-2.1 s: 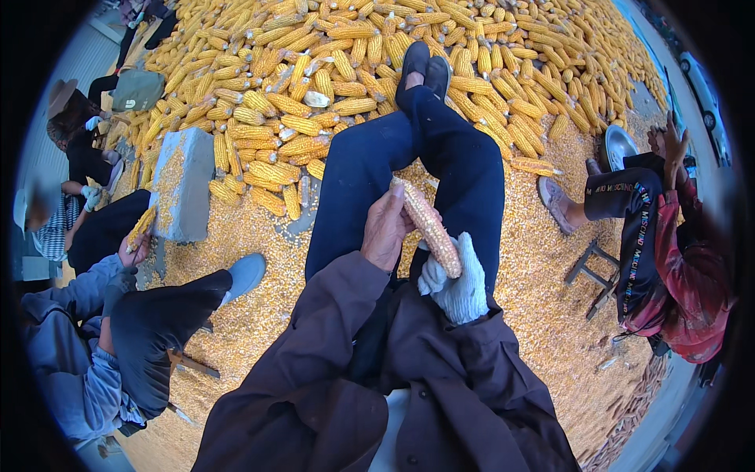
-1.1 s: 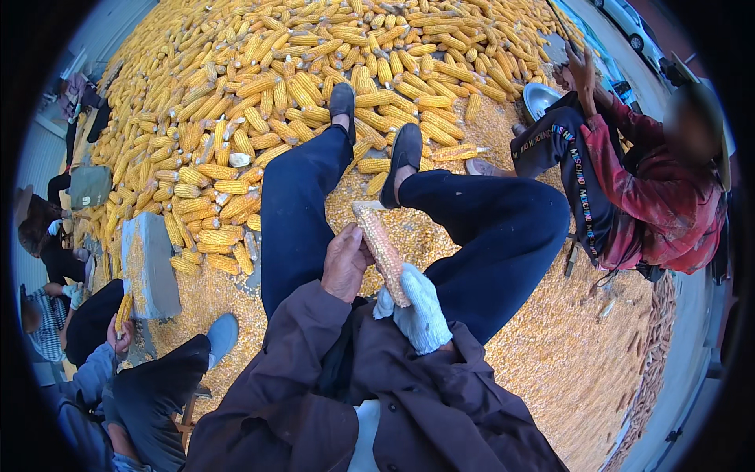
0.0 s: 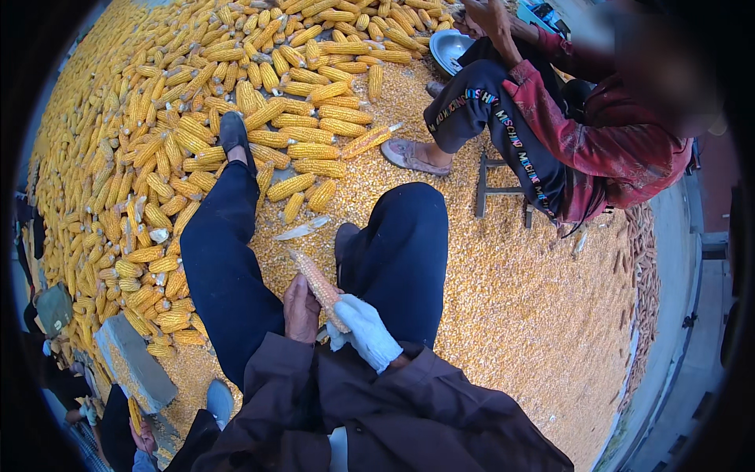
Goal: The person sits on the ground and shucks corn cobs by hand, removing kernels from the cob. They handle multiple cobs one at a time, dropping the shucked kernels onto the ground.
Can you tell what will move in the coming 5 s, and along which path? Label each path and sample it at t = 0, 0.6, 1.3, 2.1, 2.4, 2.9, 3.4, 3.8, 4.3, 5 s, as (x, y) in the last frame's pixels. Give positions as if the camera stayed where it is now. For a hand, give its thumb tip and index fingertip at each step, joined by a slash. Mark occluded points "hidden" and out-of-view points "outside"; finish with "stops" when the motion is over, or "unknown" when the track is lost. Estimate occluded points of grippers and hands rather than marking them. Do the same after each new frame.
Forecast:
long bare pinkish corn cob: (321, 289) (695, 306) hidden hidden hidden hidden hidden hidden hidden hidden
left hand: (298, 276)/(319, 275) (320, 288)/(337, 295) (301, 290)/(314, 292) (299, 288)/(311, 291) (301, 288)/(313, 291) (301, 288)/(312, 291) (298, 287)/(307, 289) (200, 333)/(186, 326) (218, 322)/(197, 314) (207, 322)/(194, 320)
right hand: (337, 304)/(325, 308) (623, 351)/(616, 337) (436, 269)/(452, 248) (409, 261)/(424, 232) (407, 261)/(426, 233) (411, 258)/(427, 232) (388, 259)/(399, 231) (293, 217)/(294, 205) (318, 202)/(318, 193) (322, 201)/(320, 188)

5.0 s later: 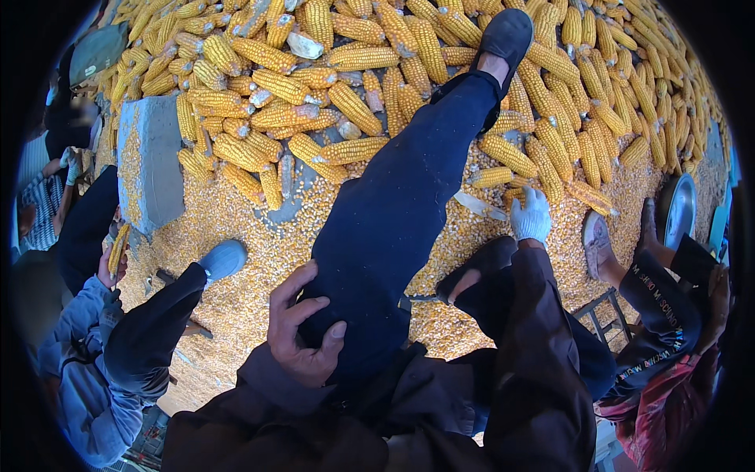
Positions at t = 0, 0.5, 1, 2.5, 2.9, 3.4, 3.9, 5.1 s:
small stubby corn cob: (518, 182) (516, 182) (506, 191) (443, 391) (445, 396) (440, 405) (429, 400) (417, 395)
left hand: (345, 321)/(322, 297) (336, 319)/(309, 295) (335, 316)/(309, 295) (427, 401)/(438, 370) (428, 393)/(438, 388) (430, 399)/(443, 369) (426, 384)/(448, 352) (418, 376)/(409, 368)
right hand: (517, 199)/(527, 186) (509, 189)/(525, 180) (501, 200)/(518, 188) (453, 380)/(499, 350) (466, 387)/(484, 355) (461, 396)/(478, 371) (450, 391)/(461, 383) (420, 395)/(434, 379)

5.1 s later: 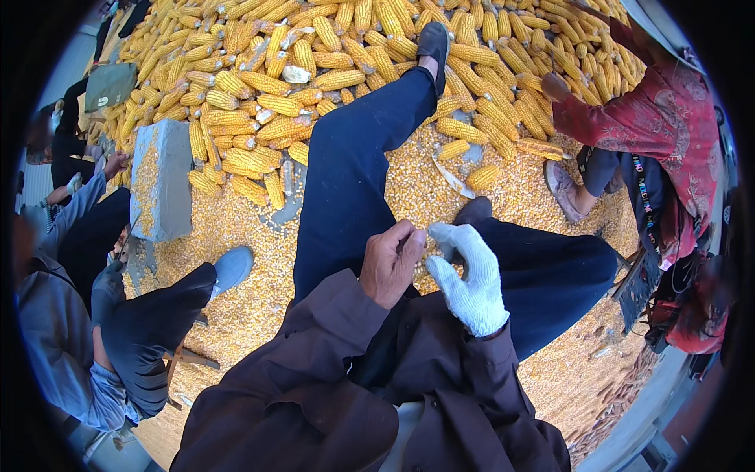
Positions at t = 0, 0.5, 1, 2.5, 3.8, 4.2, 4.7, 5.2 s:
small stubby corn cob: (427, 247) (410, 256) (422, 259) (414, 250) stops
left hand: (423, 233)/(415, 247) (421, 241)/(416, 248) (421, 240)/(415, 252) (412, 232)/(411, 240) (409, 229)/(409, 237) (411, 229)/(408, 236) (412, 230)/(409, 232) (420, 231)/(414, 233)
right hand: (432, 262)/(438, 234) (430, 261)/(430, 254) (437, 255)/(426, 259) (418, 263)/(425, 252) (423, 262)/(429, 253) (425, 261)/(431, 250) stops

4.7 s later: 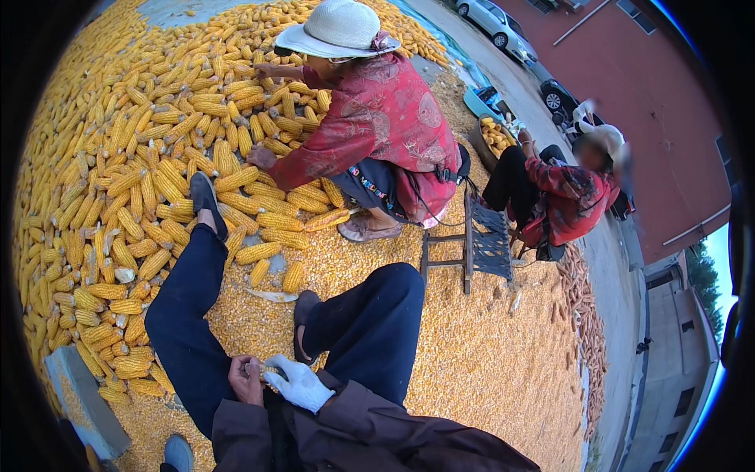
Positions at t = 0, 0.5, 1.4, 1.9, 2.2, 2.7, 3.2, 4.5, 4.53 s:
small stubby corn cob: (262, 372) (261, 370) (270, 361) (192, 185) hidden hidden hidden hidden hidden
left hand: (254, 359)/(254, 362) (257, 358)/(256, 360) (266, 356)/(265, 356) (261, 357)/(259, 357) (270, 357)/(265, 353) (270, 355)/(266, 352) (269, 378)/(264, 374) (192, 367)/(190, 368) (192, 364)/(190, 365)
right hand: (269, 375)/(270, 364) (270, 372)/(272, 362) (282, 363)/(285, 355) (240, 223)/(241, 207) (253, 343)/(249, 333) (271, 360)/(268, 351) (269, 372)/(266, 365) (264, 366)/(266, 361) (264, 365)/(266, 360)

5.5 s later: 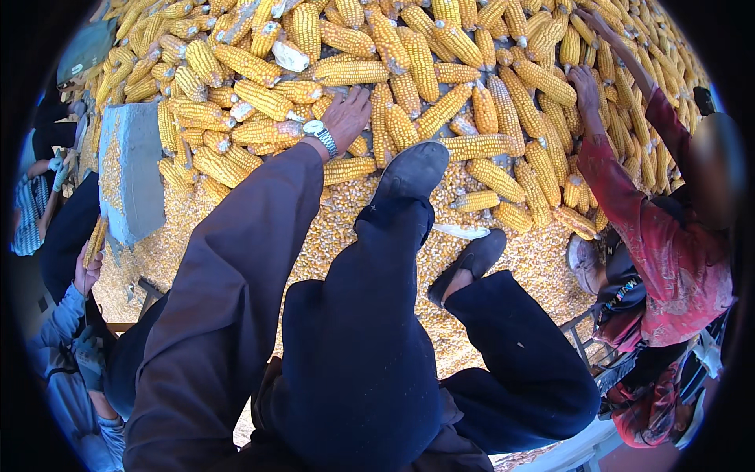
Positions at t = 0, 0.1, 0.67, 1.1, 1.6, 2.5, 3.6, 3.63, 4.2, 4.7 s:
short half-shelled corn cob: (357, 109) (357, 109) (372, 113) (352, 116) hidden (408, 470) (409, 442) (410, 442) (402, 433) (409, 439)
left hand: (357, 117)/(367, 102) (358, 115)/(366, 102) (360, 113)/(370, 100) (349, 124)/(355, 114) unknown
right hand: (572, 83)/(574, 81) (571, 78)/(572, 75) (585, 82)/(584, 77) (368, 324)/(368, 314) (411, 376)/(415, 358) (450, 424)/(450, 405) (455, 398)/(438, 384) (452, 396)/(438, 382) (446, 392)/(437, 378) (445, 387)/(434, 374)

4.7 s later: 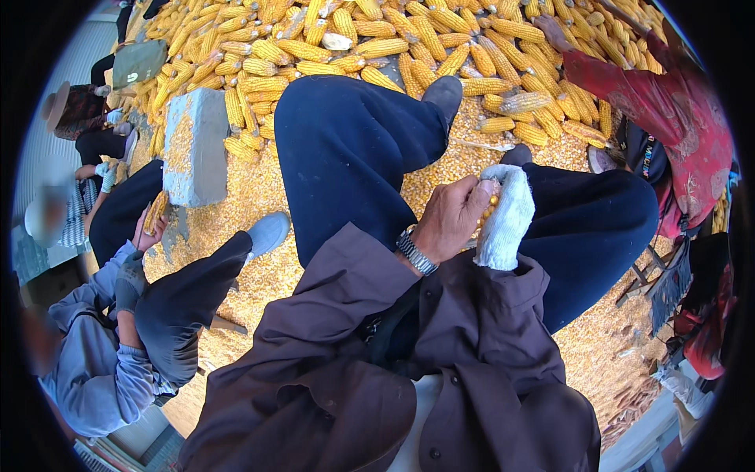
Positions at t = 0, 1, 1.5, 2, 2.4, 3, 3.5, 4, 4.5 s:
short half-shelled corn cob: (487, 208) (470, 185) (471, 171) (482, 165) (470, 167) (464, 162) (460, 160) (455, 159) (453, 159)
left hand: (496, 187)/(479, 200) (467, 191)/(467, 168) (463, 164)/(459, 140) (471, 150)/(476, 144) (464, 149)/(468, 140) (458, 139)/(464, 132) (452, 149)/(457, 136) (447, 163)/(444, 136) (444, 152)/(450, 144)
right hand: (503, 176)/(491, 175) (510, 167)/(504, 161) (479, 188)/(477, 178) (479, 183)/(489, 167) (461, 184)/(469, 161) (461, 193)/(466, 164) (478, 182)/(479, 158) (476, 177)/(470, 160) (460, 177)/(466, 156)

